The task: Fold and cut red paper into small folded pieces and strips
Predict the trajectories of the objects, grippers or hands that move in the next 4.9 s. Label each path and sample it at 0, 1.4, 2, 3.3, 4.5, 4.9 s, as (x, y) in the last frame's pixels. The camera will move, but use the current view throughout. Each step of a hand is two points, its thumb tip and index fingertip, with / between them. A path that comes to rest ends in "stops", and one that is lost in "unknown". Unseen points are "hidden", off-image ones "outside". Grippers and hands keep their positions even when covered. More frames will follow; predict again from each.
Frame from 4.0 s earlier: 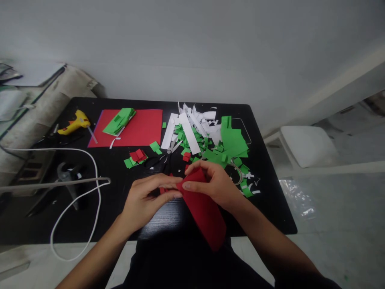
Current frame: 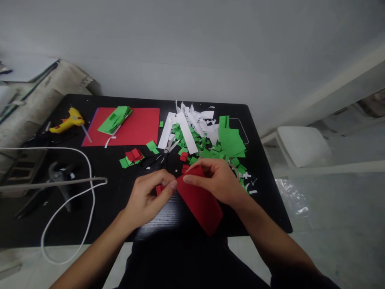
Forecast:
folded red paper sheet: (199, 198) (190, 225) (173, 212) (178, 209) (180, 205) (180, 205)
left hand: (175, 182)/(176, 189) (168, 193)/(167, 197) (147, 194)/(140, 208) (165, 220)/(168, 209) (173, 235)/(174, 206) (162, 230)/(167, 207)
right hand: (183, 182)/(186, 175) (171, 194)/(172, 201) (198, 198)/(202, 202) (187, 222)/(182, 204) (184, 238)/(186, 203) (195, 236)/(197, 204)

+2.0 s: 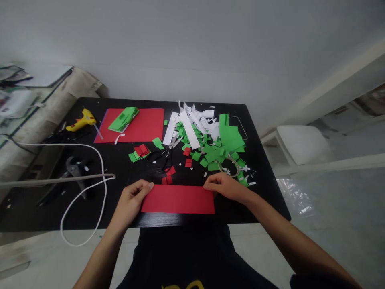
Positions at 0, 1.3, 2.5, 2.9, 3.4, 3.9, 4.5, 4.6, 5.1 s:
left hand: (155, 182)/(148, 196) (170, 207)/(173, 199) (178, 224)/(178, 196) (167, 219)/(172, 198) (163, 220)/(168, 200) (162, 221)/(173, 205) (156, 219)/(168, 200) (156, 219)/(168, 200) (162, 220)/(167, 213)
right hand: (201, 187)/(204, 192) (191, 209)/(186, 194) (188, 227)/(190, 194) (199, 225)/(200, 195) (202, 221)/(200, 196) (148, 213)/(167, 217) (184, 219)/(204, 214) (193, 217)/(214, 214) (200, 218)/(220, 213)

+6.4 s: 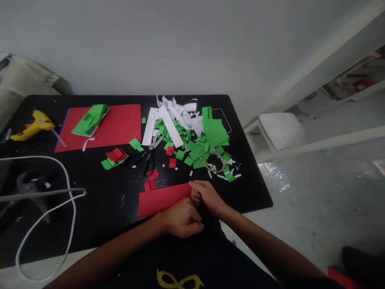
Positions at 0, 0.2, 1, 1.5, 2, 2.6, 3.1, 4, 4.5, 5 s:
left hand: (201, 228)/(186, 227) (200, 225)/(184, 223) (177, 230)/(158, 230) (161, 233)/(140, 236) (152, 233)/(131, 238) (144, 230)/(122, 236) (117, 192)/(110, 215) (119, 186)/(109, 205) (145, 194)/(144, 198) (155, 187)/(161, 173)
right hand: (188, 181)/(198, 193) (185, 186)/(195, 195) (186, 188)/(195, 197) (186, 188)/(196, 197) (186, 188)/(196, 198) (184, 190)/(196, 200) (176, 210)/(168, 188) (178, 207)/(169, 186) (180, 206)/(168, 187) (179, 206)/(166, 192)

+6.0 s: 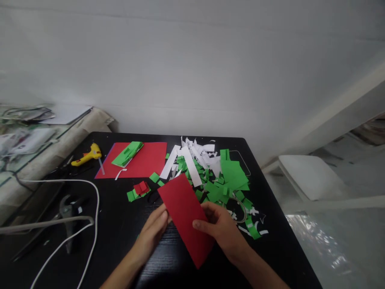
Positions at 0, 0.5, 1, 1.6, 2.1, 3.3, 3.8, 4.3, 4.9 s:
folded red paper sheet: (187, 218) (188, 215) (182, 213) (190, 217) (192, 219) hidden hidden (183, 215) (187, 233)
left hand: (165, 209)/(178, 203) (182, 207)/(183, 210) (178, 205)/(184, 204) (175, 202)/(176, 217) (180, 209)/(179, 223) unknown
right hand: (191, 224)/(192, 213) (194, 208)/(192, 214) (187, 225)/(186, 217) (192, 211)/(196, 201) (196, 205)/(191, 207) unknown

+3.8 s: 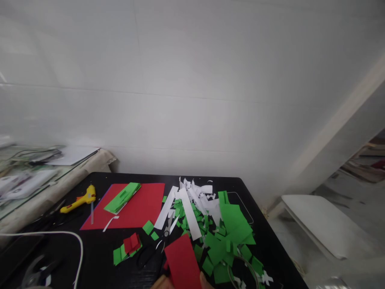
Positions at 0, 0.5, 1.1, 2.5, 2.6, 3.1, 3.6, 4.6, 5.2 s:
folded red paper sheet: hidden (181, 286) outside (189, 280) (190, 283) (187, 287) outside outside outside

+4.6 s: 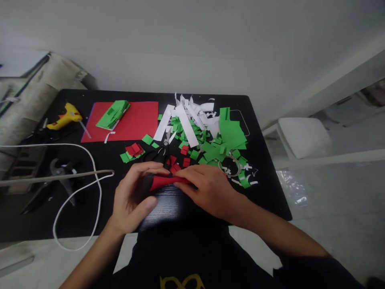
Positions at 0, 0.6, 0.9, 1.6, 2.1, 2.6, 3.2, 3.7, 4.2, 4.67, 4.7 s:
folded red paper sheet: (176, 182) (180, 185) (180, 189) (182, 194) (168, 190) (179, 201) (178, 192) stops
left hand: (159, 192)/(160, 166) (163, 180)/(162, 179) (166, 183)/(166, 179) (157, 178)/(157, 181) (145, 175)/(142, 179) (171, 187)/(171, 189) (158, 183)/(157, 180) (181, 207)/(182, 189) (181, 206)/(180, 188) (162, 205)/(161, 184) (162, 205)/(160, 184)
right hand: (175, 182)/(173, 179) (176, 188)/(173, 177) (177, 184)/(172, 182) (186, 182)/(185, 185) (206, 181)/(205, 185) (181, 193)/(179, 192) (207, 179)/(203, 178) (185, 202)/(179, 187) (199, 199)/(191, 183) stops

